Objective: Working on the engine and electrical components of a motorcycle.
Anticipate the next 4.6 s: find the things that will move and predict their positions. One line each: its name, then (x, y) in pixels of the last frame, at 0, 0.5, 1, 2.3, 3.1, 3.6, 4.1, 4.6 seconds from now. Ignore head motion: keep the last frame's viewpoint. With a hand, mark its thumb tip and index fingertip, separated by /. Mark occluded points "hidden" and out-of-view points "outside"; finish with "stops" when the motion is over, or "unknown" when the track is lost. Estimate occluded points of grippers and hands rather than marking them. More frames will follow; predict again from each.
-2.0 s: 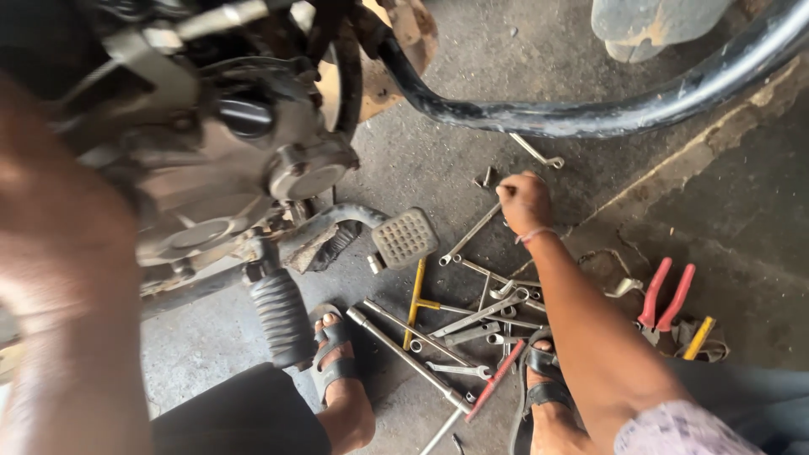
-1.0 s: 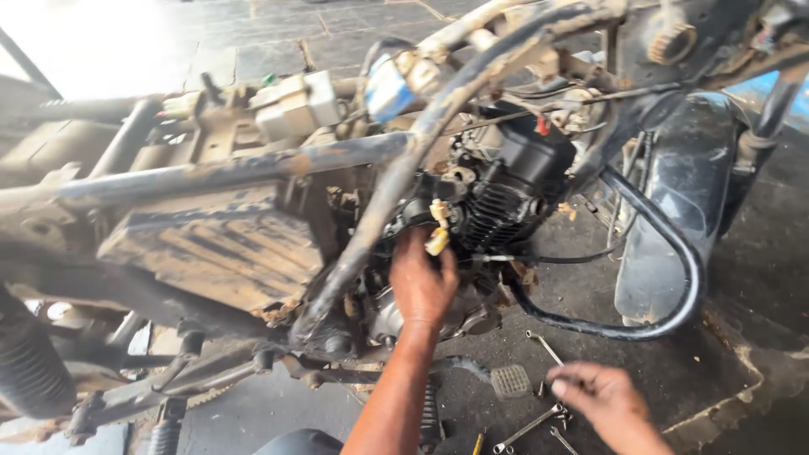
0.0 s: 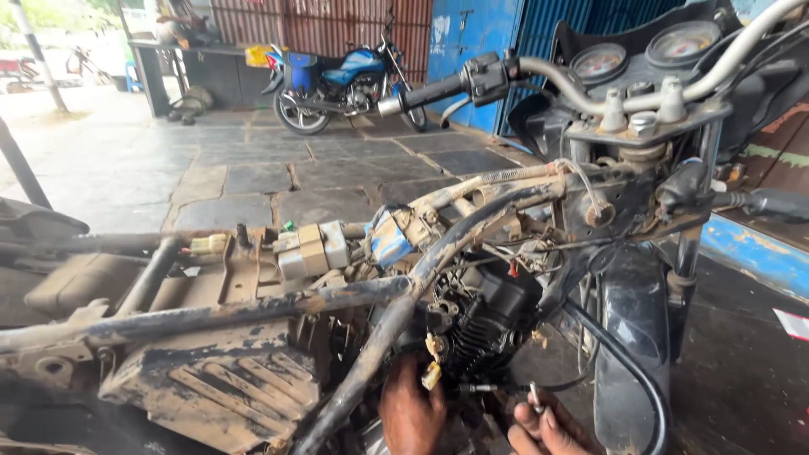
small steel bolt: (535, 397) (530, 406) (499, 394) hidden (423, 335) hidden hidden hidden
left hand: (434, 375)/(420, 358) (432, 353)/(416, 344) (428, 327)/(396, 327) (425, 341)/(399, 346) (420, 360)/(403, 350) (432, 331)/(429, 333) (439, 340)/(442, 330) (452, 323)/(449, 322)
right hand: (548, 423)/(531, 399) (541, 402)/(528, 406) (513, 397)/(512, 380) (451, 335)/(440, 329) (432, 332)/(424, 327) (444, 338)/(438, 321) outside outside

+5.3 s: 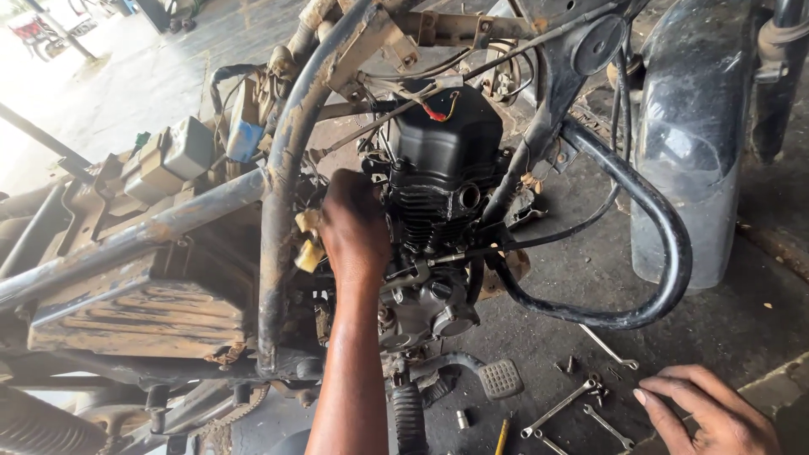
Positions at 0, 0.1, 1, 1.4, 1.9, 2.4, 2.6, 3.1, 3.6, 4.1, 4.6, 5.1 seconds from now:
right hand: (648, 402)/(648, 386) (650, 402)/(649, 388) (622, 411)/(626, 400) (624, 409)/(627, 398) (624, 411)/(626, 399) (620, 410)/(624, 398) stops

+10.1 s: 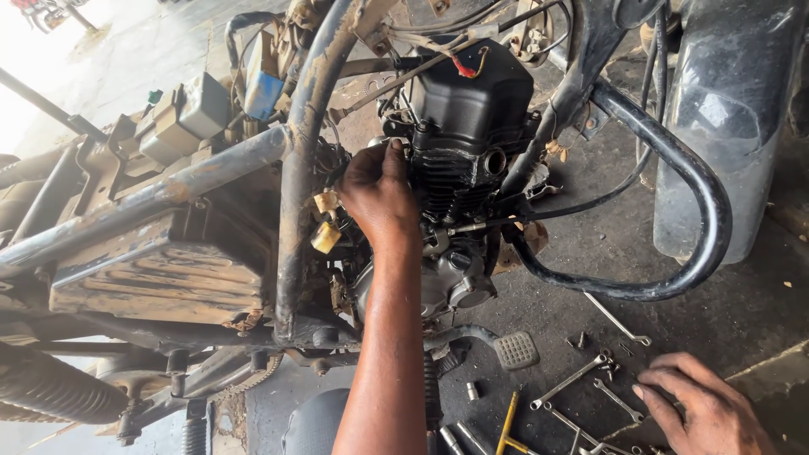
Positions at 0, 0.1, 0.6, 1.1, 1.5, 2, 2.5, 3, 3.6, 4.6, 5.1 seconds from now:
small steel bolt: hidden hidden hidden hidden (661, 408) (647, 407) (657, 408) (724, 384) (736, 389) (735, 393) (725, 393)
left hand: (396, 144)/(397, 153) (395, 146)/(399, 152) (380, 161)/(371, 153) (409, 161)/(387, 158) (417, 155)/(410, 156) (410, 148)/(404, 161) (418, 147)/(408, 157) (388, 158)/(386, 154) (384, 144)/(391, 146) unknown
right hand: (640, 393)/(647, 381) (641, 393)/(645, 381) (664, 352)/(667, 341) unknown

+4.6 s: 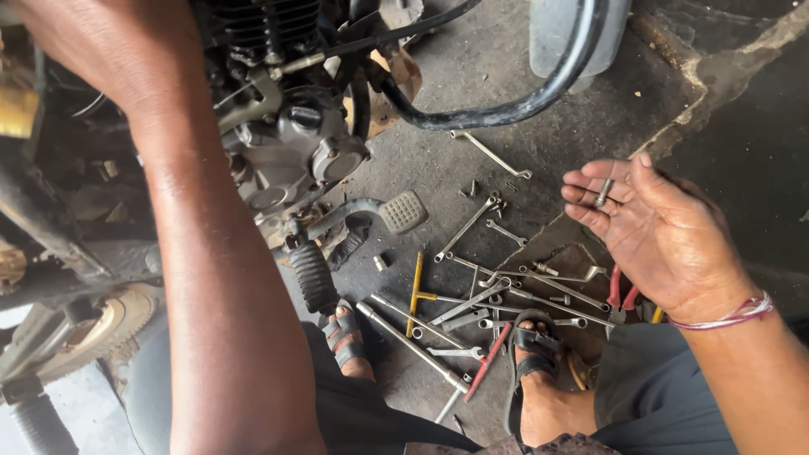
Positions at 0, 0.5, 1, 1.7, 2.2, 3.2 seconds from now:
small steel bolt: (603, 192) (595, 194) (579, 188) (584, 199) (587, 206) (574, 216)
right hand: (645, 153)/(594, 170) (638, 153)/(583, 170) (609, 164)/(569, 169) (598, 186)/(576, 177) (598, 190)/(573, 184) (587, 199)/(560, 194)

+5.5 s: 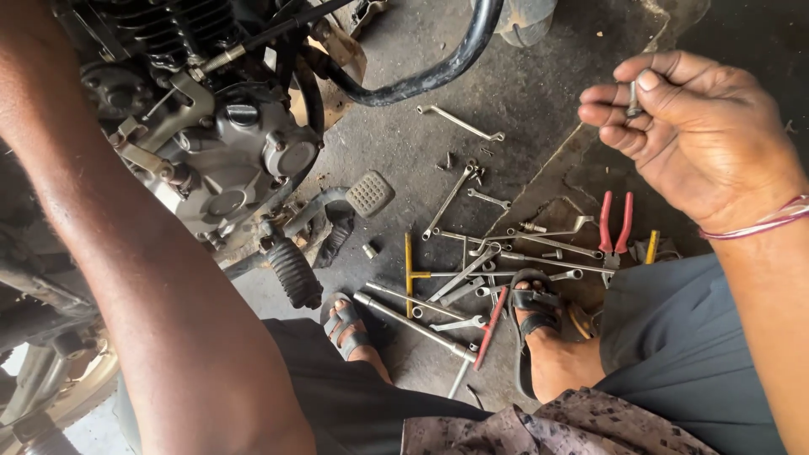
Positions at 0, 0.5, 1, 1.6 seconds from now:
small steel bolt: (633, 100) (640, 77) (792, 47) hidden
right hand: (645, 80)/(623, 77) (651, 58)/(630, 54) outside/(796, 15) (563, 102)/(550, 82)

